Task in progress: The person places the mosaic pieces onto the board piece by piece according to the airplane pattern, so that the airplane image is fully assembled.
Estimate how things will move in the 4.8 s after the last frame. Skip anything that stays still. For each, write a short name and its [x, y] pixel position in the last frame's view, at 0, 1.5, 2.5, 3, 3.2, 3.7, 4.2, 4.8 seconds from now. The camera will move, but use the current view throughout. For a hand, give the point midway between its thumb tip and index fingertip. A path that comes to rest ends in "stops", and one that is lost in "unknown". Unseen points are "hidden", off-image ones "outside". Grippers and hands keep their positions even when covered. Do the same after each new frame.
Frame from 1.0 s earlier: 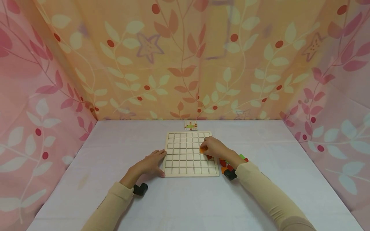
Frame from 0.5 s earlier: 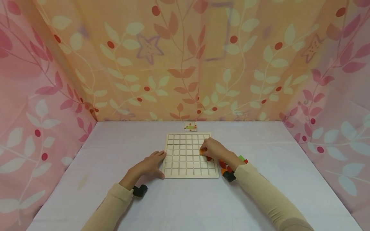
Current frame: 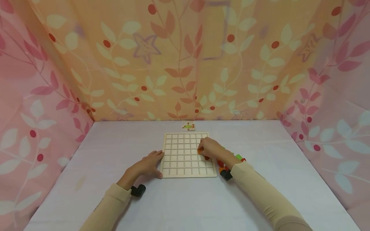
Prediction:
orange square tile: hidden hidden [226, 154] [226, 154] [226, 154] [221, 154] [215, 154] [206, 156]
right hand: [198, 153] [220, 153] [225, 156] [225, 156] [224, 156] [220, 157] [213, 157] [204, 158]

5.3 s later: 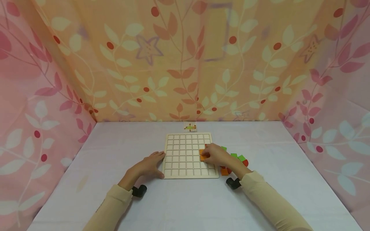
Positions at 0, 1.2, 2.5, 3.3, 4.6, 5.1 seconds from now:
green square tile: [224, 148] hidden [224, 149] [223, 149] [207, 147] [201, 149]
right hand: [202, 159] [204, 158] [222, 150] [223, 151] [206, 149] [200, 151]

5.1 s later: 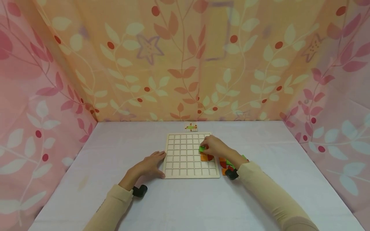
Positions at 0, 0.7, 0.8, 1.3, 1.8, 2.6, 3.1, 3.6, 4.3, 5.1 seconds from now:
green square tile: [235, 155] [235, 155] [235, 155] [235, 155] [235, 155] [235, 155] [235, 156] [235, 155] [236, 156] [211, 152]
right hand: [200, 151] [196, 153] [196, 153] [196, 152] [206, 146] [230, 153] [236, 158] [235, 157] [235, 157] [211, 155]

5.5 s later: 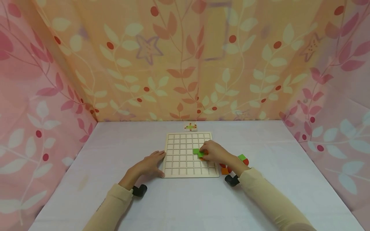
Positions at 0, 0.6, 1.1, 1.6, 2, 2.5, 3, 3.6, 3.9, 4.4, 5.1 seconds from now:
right hand: [201, 156] [196, 159] [196, 159] [199, 157] [209, 155] [223, 154] [234, 158] [241, 162] [244, 159] stops

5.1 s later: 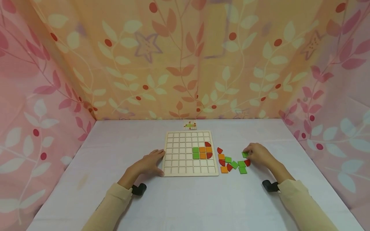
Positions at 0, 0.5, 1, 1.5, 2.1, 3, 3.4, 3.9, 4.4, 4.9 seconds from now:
green square tile: [245, 155] [245, 155] [237, 151] [222, 146] [203, 145] [189, 150] stops
right hand: [245, 157] [246, 157] [238, 152] [221, 148] [202, 147] [188, 151] [187, 152] [187, 152] [198, 150] [220, 154]

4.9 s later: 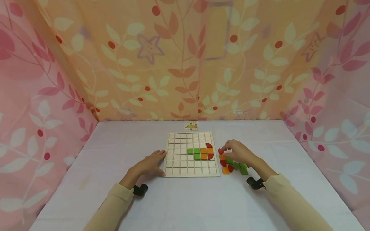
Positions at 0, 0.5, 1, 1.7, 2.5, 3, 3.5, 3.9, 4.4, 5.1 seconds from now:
green square tile: [230, 161] [230, 161] [229, 160] [229, 159] [212, 153] [201, 153] [194, 155] [190, 156] stops
right hand: [221, 155] [227, 161] [228, 162] [228, 161] [210, 155] [200, 154] [192, 156] [189, 158] stops

